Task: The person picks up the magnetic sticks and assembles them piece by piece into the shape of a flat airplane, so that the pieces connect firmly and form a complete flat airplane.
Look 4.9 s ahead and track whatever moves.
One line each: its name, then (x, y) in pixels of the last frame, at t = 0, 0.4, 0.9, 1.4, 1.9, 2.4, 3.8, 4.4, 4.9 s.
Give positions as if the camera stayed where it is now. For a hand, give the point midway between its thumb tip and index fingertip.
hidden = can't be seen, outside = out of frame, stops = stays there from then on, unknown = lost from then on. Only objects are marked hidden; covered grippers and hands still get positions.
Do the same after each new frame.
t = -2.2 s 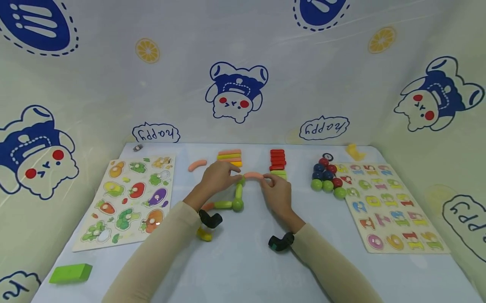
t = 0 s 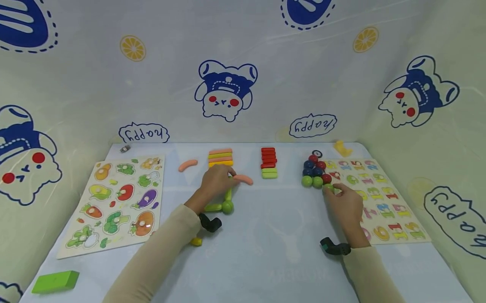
green magnetic ball: (328, 189) (313, 192) (266, 193) (254, 182) stops
long yellow magnetic stick: (221, 163) (221, 163) (221, 163) (221, 163) (221, 163) (221, 163) (219, 164) (220, 165) (259, 181)
left hand: (236, 180) (236, 180) (235, 179) (235, 180) (236, 179) (235, 179) (227, 210) stops
right hand: (329, 188) (312, 193) (265, 193) (253, 183) (252, 180) (252, 180) (229, 163) (230, 166) (266, 190)

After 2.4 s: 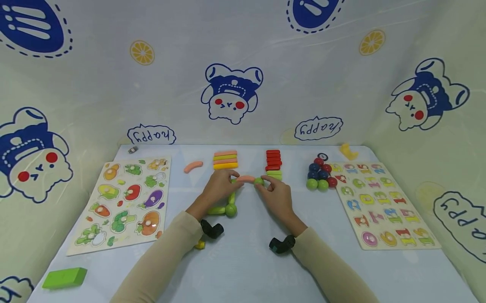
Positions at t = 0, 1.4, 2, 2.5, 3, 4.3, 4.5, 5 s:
long yellow magnetic stick: (226, 166) (224, 166) (225, 167) (263, 183) (268, 196) (261, 201) stops
left hand: (240, 181) (231, 212) (230, 212) (231, 212) (231, 212) (250, 190) (260, 184) (261, 183)
right hand: (257, 182) (234, 165) (235, 168) (271, 192) (273, 207) (262, 216) (262, 216) (308, 184)

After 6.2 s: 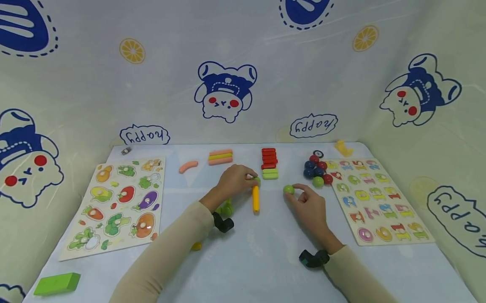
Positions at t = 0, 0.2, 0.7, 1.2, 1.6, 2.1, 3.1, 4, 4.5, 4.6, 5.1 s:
green magnetic ball: (289, 190) (275, 199) (257, 218) (257, 219) (257, 215) (257, 212) stops
short light green magnetic stick: (270, 176) (270, 176) (270, 176) (270, 176) (270, 176) (270, 176) (270, 178) (255, 194) (245, 213) stops
left hand: (257, 181) (257, 182) (257, 182) (238, 194) (229, 211) stops
right hand: (288, 191) (274, 201) (257, 220) (256, 221) (256, 217) (257, 214) (274, 180) (261, 197) (248, 215) stops

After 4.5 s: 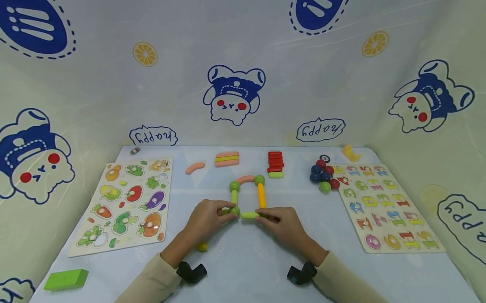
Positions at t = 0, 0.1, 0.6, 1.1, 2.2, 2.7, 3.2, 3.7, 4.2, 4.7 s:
short light green magnetic stick: (276, 175) (276, 175) (276, 175) (276, 175) (276, 175) (276, 175) (276, 176) (268, 179) (270, 177) (264, 180)
left hand: (235, 214) (235, 214) (235, 214) (235, 213) (206, 250) stops
right hand: (254, 218) (254, 217) (253, 215) (253, 214) (269, 194) (283, 173) (281, 179) (282, 179) (271, 183) (266, 185)

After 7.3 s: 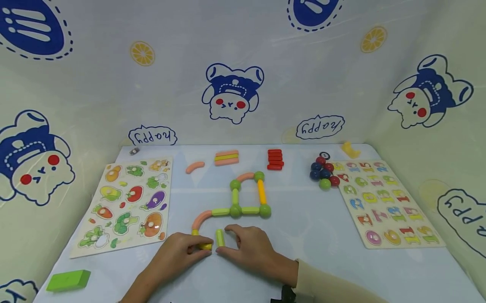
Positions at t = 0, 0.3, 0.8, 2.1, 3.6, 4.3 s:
right hand: (218, 243) (220, 243) (224, 245) (228, 242) (326, 182) (322, 184)

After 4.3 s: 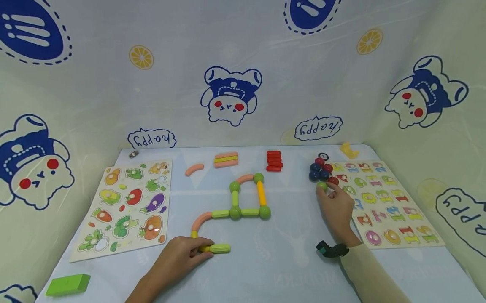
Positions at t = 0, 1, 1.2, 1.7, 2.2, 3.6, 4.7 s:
green magnetic ball: (322, 186) (293, 194) (281, 200) (249, 236) (241, 245) stops
left hand: (212, 252) (212, 252) (212, 252) (213, 252) (213, 252) (235, 248) (237, 246)
right hand: (321, 185) (293, 193) (281, 201) (248, 237) (239, 247) (280, 169) (273, 178)

